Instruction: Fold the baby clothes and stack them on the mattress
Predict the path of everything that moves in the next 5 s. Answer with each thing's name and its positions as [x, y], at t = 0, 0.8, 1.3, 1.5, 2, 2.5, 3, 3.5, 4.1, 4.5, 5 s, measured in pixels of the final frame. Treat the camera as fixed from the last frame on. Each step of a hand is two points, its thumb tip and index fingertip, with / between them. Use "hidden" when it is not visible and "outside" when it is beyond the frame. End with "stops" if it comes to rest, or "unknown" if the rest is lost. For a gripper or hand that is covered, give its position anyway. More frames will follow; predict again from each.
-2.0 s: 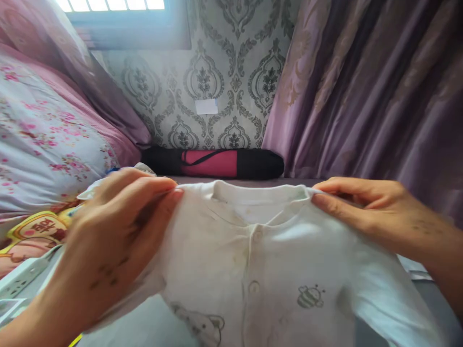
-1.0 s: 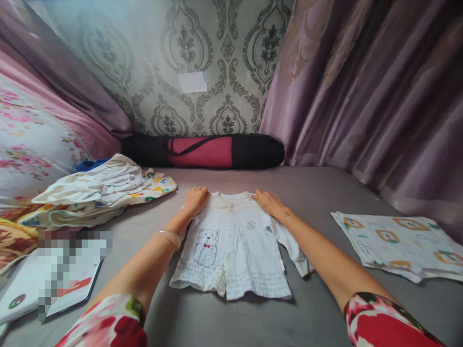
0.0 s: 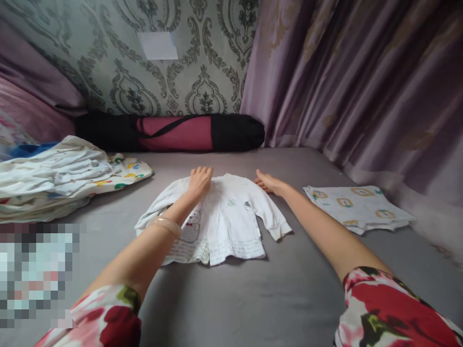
left hand: [209, 178]/[212, 175] [244, 189]/[244, 183] [255, 190]/[243, 179] [254, 190]/[244, 178] [252, 189]/[244, 178] [178, 187]/[177, 183] [160, 217]/[148, 221] [122, 216]/[131, 204] [129, 205]/[121, 210] [113, 191]/[112, 193] [119, 197]/[115, 202]
right hand: [256, 170]/[252, 184] [283, 189]/[287, 192] [287, 187]/[288, 188] [291, 186]/[290, 187] [252, 191]/[253, 182] [229, 185]/[233, 175] [209, 183]/[207, 176] [174, 193]/[183, 183] [178, 182]/[176, 182] stops

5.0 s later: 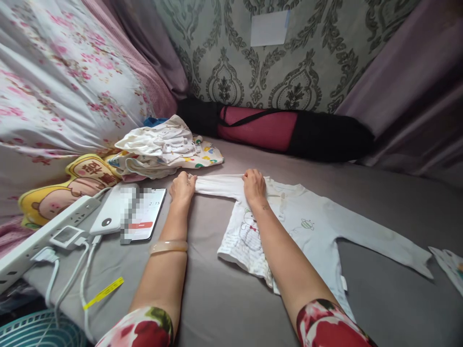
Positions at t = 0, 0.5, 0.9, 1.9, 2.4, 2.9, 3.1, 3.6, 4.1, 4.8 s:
white baby shirt with bear pocket: [280, 228] [280, 227] [278, 227] [272, 227] [269, 220] [277, 228] [278, 231] [278, 228] [278, 230] [283, 234]
right hand: [246, 175]/[244, 176] [231, 182]/[243, 174] [244, 182]/[253, 173] [289, 197]/[302, 188] [339, 218]/[340, 205] [360, 325]/[343, 291] [349, 321]/[335, 289] [354, 319]/[337, 288] [369, 336]/[345, 305] [324, 283]/[308, 267]

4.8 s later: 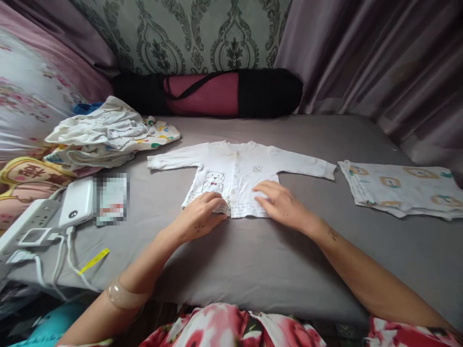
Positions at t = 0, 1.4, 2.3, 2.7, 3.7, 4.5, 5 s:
left hand: [223, 215]/[227, 208] [240, 228]/[235, 229] [261, 154]/[263, 154] [264, 165]/[265, 156] [193, 194]/[191, 199] [186, 201]/[182, 213] [185, 203]/[182, 213]
right hand: [260, 198]/[252, 193] [240, 216]/[235, 220] [245, 186]/[241, 169] [249, 233]/[234, 211] [191, 161]/[190, 161] [194, 154]/[193, 159] [206, 173]/[213, 160]

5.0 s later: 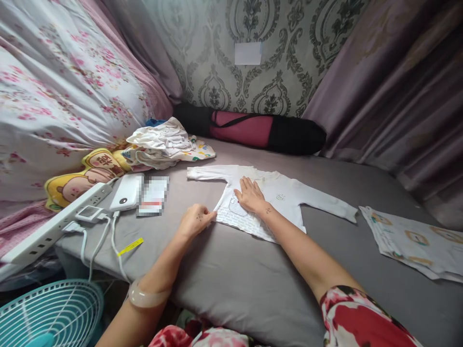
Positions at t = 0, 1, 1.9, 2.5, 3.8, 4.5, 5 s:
left hand: [215, 213]/[209, 222] [194, 198]/[194, 200] [211, 207]/[217, 204] [232, 223]/[236, 210] [236, 216]/[237, 211] [294, 191]/[292, 183] [303, 200]/[297, 183]
right hand: [235, 191]/[240, 180] [192, 231]/[188, 216] [203, 250]/[196, 239] [271, 216]/[271, 201] [346, 207]/[349, 205] [356, 193]/[359, 196] unknown

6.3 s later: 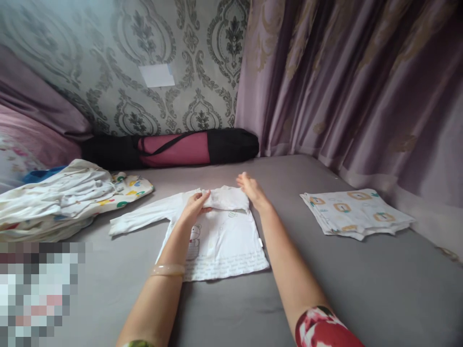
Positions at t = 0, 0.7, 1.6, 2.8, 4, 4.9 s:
left hand: [211, 189]/[210, 194] [203, 197]/[202, 197] [191, 222]/[192, 213] [174, 224]/[180, 221] [163, 222]/[168, 217] [145, 222]/[150, 216]
right hand: [243, 172]/[234, 177] [230, 198]/[239, 189] [226, 200]/[233, 190] [189, 202]/[197, 189] [195, 197]/[200, 187] [223, 189]/[233, 182]

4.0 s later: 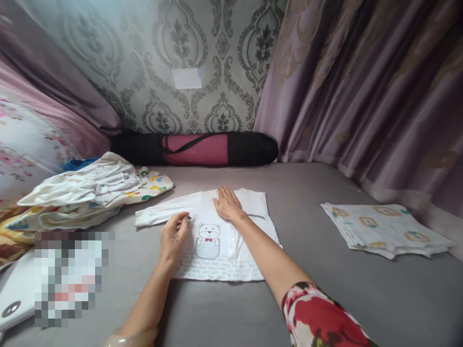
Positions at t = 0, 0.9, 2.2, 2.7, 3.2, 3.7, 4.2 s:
left hand: [187, 219]/[190, 215] [170, 217]/[173, 212] [139, 193]/[138, 193] [158, 175]/[158, 177] [179, 172]/[178, 175] [222, 177]/[222, 176] [206, 200]/[208, 192]
right hand: [215, 197]/[219, 188] [242, 191]/[251, 185] [190, 209]/[198, 198] [187, 214]/[199, 193] [188, 207]/[189, 203] [231, 183]/[218, 192] [235, 192]/[233, 190]

